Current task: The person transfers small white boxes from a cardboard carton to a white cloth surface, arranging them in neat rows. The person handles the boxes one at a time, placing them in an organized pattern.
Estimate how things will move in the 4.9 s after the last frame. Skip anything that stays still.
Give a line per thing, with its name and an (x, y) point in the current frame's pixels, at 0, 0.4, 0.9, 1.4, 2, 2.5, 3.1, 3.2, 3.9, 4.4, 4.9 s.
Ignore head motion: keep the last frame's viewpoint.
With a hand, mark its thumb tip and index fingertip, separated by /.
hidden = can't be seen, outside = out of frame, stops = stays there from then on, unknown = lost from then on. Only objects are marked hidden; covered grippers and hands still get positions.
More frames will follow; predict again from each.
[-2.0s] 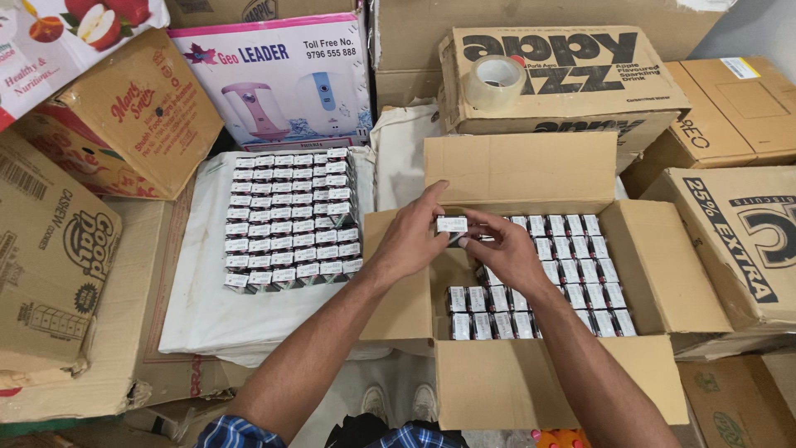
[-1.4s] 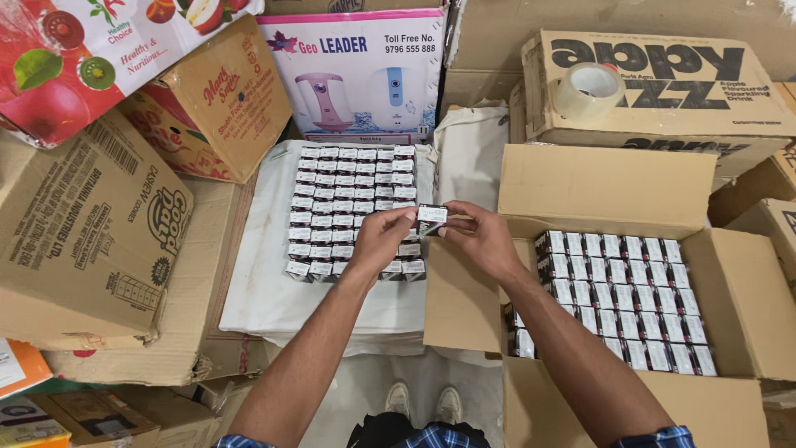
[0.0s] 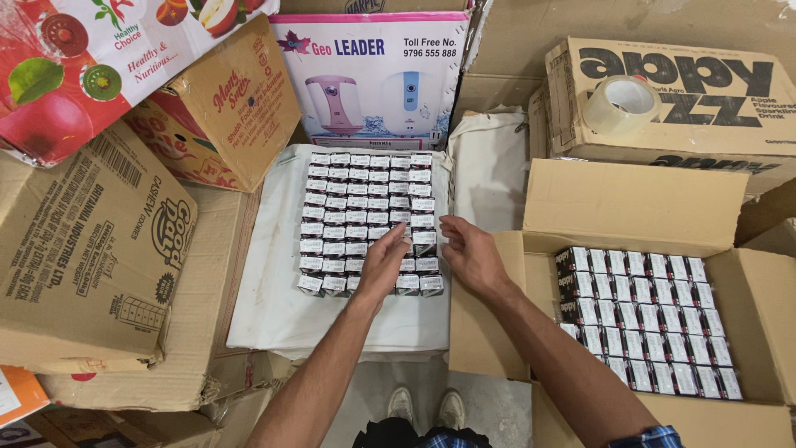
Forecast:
small white-topped drink box: (568, 331) (568, 331) (568, 331) (568, 331) (566, 329) (579, 301) (508, 254) (489, 251) (429, 260) stops
left hand: (410, 238)/(405, 223) (412, 266)/(412, 220) (506, 288)/(514, 242) (611, 317)/(574, 285) (582, 305)/(544, 300) (584, 331)/(560, 277) (506, 279)/(500, 237) (484, 271)/(477, 231) (419, 284)/(415, 252) (414, 281)/(413, 255) (412, 281)/(410, 256)
right hand: (444, 249)/(440, 219) (481, 256)/(472, 214) (577, 288)/(572, 248) (604, 341)/(585, 309) (568, 349)/(560, 321) (584, 320)/(583, 286) (524, 269)/(524, 241) (507, 277)/(503, 242) (444, 273)/(434, 246) stops

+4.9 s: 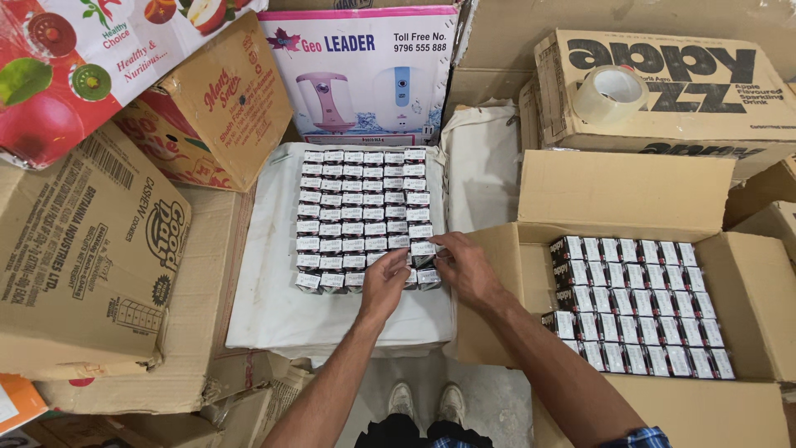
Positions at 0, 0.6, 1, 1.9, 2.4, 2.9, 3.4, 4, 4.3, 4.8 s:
small white-topped drink box: (563, 325) (563, 325) (563, 325) (575, 324) (579, 322) (582, 313) (543, 268) (443, 264) (428, 266) (425, 271)
left hand: (410, 272)/(408, 248) (409, 275)/(408, 240) (470, 274)/(479, 230) (600, 330)/(600, 303) (606, 337)/(589, 287) (596, 324)/(603, 266) (561, 290)/(558, 212) (440, 275)/(418, 223) (424, 276)/(415, 267) (418, 279)/(414, 278)
right hand: (439, 263)/(429, 242) (462, 274)/(462, 242) (533, 275)/(534, 240) (607, 321)/(592, 297) (597, 326)/(579, 306) (594, 317)/(576, 298) (563, 293)/(561, 256) (462, 283)/(454, 253) (442, 285)/(432, 257) (438, 284)/(429, 263)

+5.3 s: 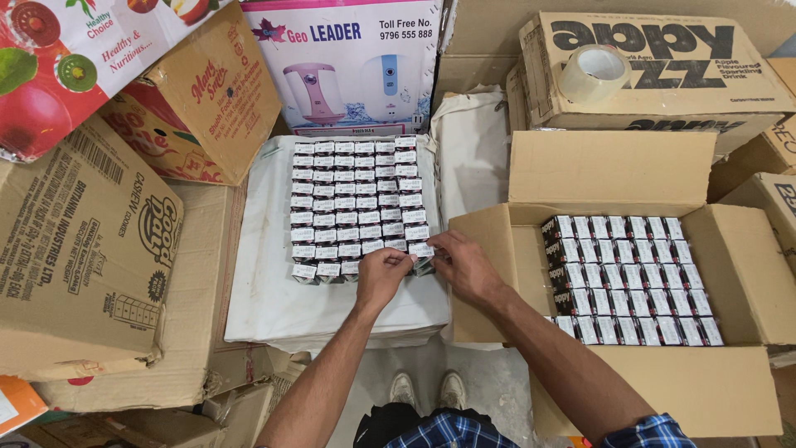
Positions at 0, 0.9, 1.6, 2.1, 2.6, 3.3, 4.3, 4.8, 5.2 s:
small white-topped drink box: hidden hidden hidden hidden hidden (558, 266) (398, 142) (376, 136) (382, 145)
left hand: (415, 259)/(410, 259) (453, 251)/(460, 223) (561, 318)/(558, 304) (576, 329)/(583, 269) (561, 312)/(577, 249) (583, 286)/(576, 223) (377, 126)/(380, 118) (334, 106)/(354, 122) (338, 118)/(361, 133)
right hand: (437, 263)/(427, 246) (495, 254)/(495, 212) (566, 324)/(550, 312) (553, 325)/(546, 316) (555, 281)/(551, 281) (580, 257)/(573, 253) (408, 149)/(405, 125) (379, 137)/(376, 121) (388, 146)/(383, 137)

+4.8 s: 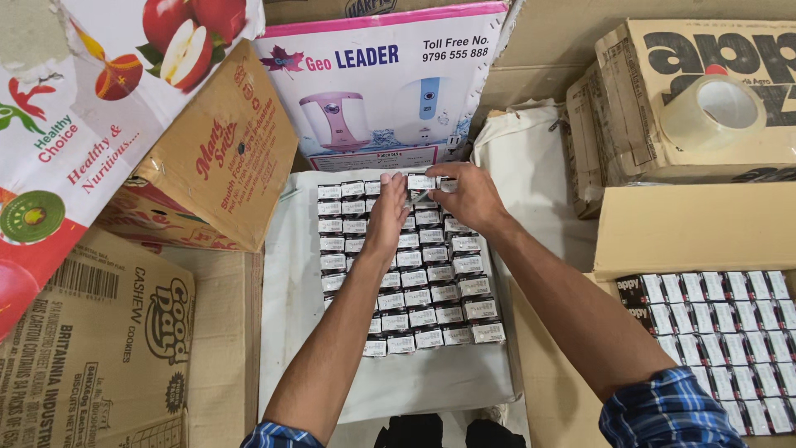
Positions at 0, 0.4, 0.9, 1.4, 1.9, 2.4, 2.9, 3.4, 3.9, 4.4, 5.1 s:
small white-topped drink box: (650, 289) (650, 289) (650, 289) (650, 289) (650, 289) (650, 289) (651, 286) (625, 285) (615, 281) (640, 287) (665, 287)
left hand: (385, 173)/(399, 175) (384, 178)/(404, 182) (416, 204)/(414, 179) (467, 301)/(468, 234) (609, 337)/(618, 277) (734, 358)/(728, 301) (700, 322)/(654, 280) (690, 313)/(630, 281) (643, 297)/(605, 275) (682, 318)/(655, 288) (710, 336)/(701, 299)
right hand: (432, 193)/(426, 172) (438, 197)/(430, 185) (461, 205)/(449, 180) (542, 265)/(532, 224) (701, 322)/(695, 278) (745, 339)/(737, 301) (691, 315)/(686, 283) (683, 324)/(669, 298) (686, 333)/(669, 305) (698, 332)/(683, 304) (714, 323)/(722, 281)

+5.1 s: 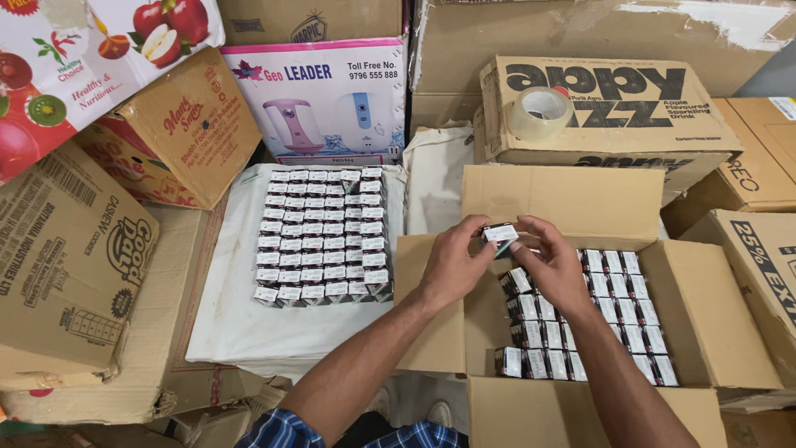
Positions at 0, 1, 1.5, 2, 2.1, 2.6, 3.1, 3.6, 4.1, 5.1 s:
small white-topped drink box: (500, 236) (338, 191) (347, 193) stops
left hand: (493, 248)/(490, 222) (290, 177)/(312, 179) (303, 175)/(326, 188) (309, 173)/(327, 184) (316, 177)/(324, 181) (329, 208)/(334, 174) (404, 239)/(416, 201) (506, 279)/(518, 245) (521, 291)/(526, 261) (512, 275)/(523, 257)
right hand: (513, 249)/(519, 219) (340, 195)/(337, 175) (345, 191)/(346, 177) (346, 194)/(345, 180) (348, 196)/(348, 179) (369, 208)/(371, 179) (458, 236)/(463, 205) (538, 277)/(540, 247) (534, 296)/(532, 271) (526, 284)/(529, 259)

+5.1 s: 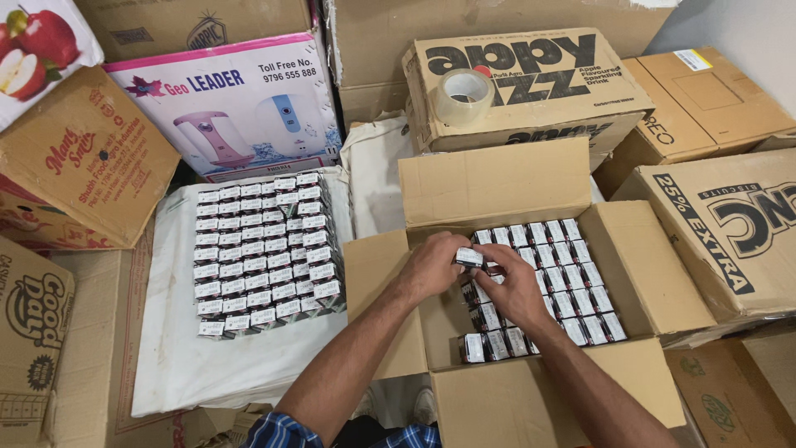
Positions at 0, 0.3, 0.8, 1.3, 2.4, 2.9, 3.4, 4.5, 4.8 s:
small white-topped drink box: (469, 258) (446, 237) (340, 226) (275, 230) (287, 217) stops
left hand: (461, 266)/(469, 246) (427, 247)/(429, 215) (329, 248)/(321, 210) (238, 223)/(256, 217) (241, 216)/(257, 212) (244, 220)/(248, 205) (234, 235)/(239, 199) (472, 290)/(479, 260) (483, 309)/(484, 274)
right hand: (476, 272)/(474, 247) (447, 255)/(455, 226) (330, 236)/(344, 213) (264, 229)/(262, 204) (283, 224)/(279, 209) (294, 221)/(286, 196) (297, 231)/(297, 190) (497, 289)/(494, 258) (499, 302)/(490, 272)

